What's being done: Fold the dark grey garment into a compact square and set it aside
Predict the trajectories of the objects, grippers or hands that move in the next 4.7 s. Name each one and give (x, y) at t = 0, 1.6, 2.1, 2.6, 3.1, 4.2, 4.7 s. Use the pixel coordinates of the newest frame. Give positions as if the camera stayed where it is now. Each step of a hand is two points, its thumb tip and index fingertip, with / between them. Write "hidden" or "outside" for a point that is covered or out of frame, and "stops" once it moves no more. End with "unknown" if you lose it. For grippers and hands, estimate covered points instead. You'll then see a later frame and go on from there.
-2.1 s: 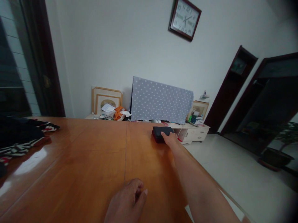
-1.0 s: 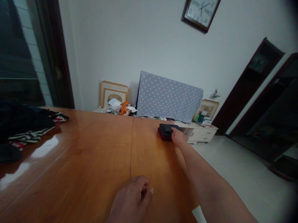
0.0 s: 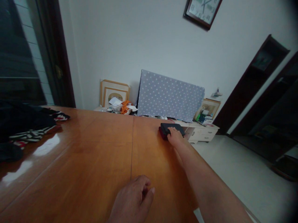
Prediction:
right hand: (170, 134)/(169, 128) (163, 127)/(172, 124) (152, 142)/(160, 137) (144, 153)/(143, 151) (142, 156)/(143, 162) (131, 182)/(136, 188) unknown

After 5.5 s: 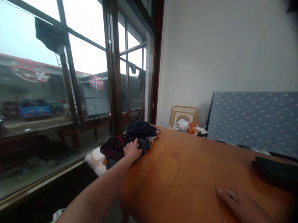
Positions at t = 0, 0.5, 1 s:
black and red patterned garment: (115, 147) (116, 145) (120, 142)
left hand: (141, 149)/(138, 140) (139, 153)/(140, 151) (143, 155)/(143, 154)

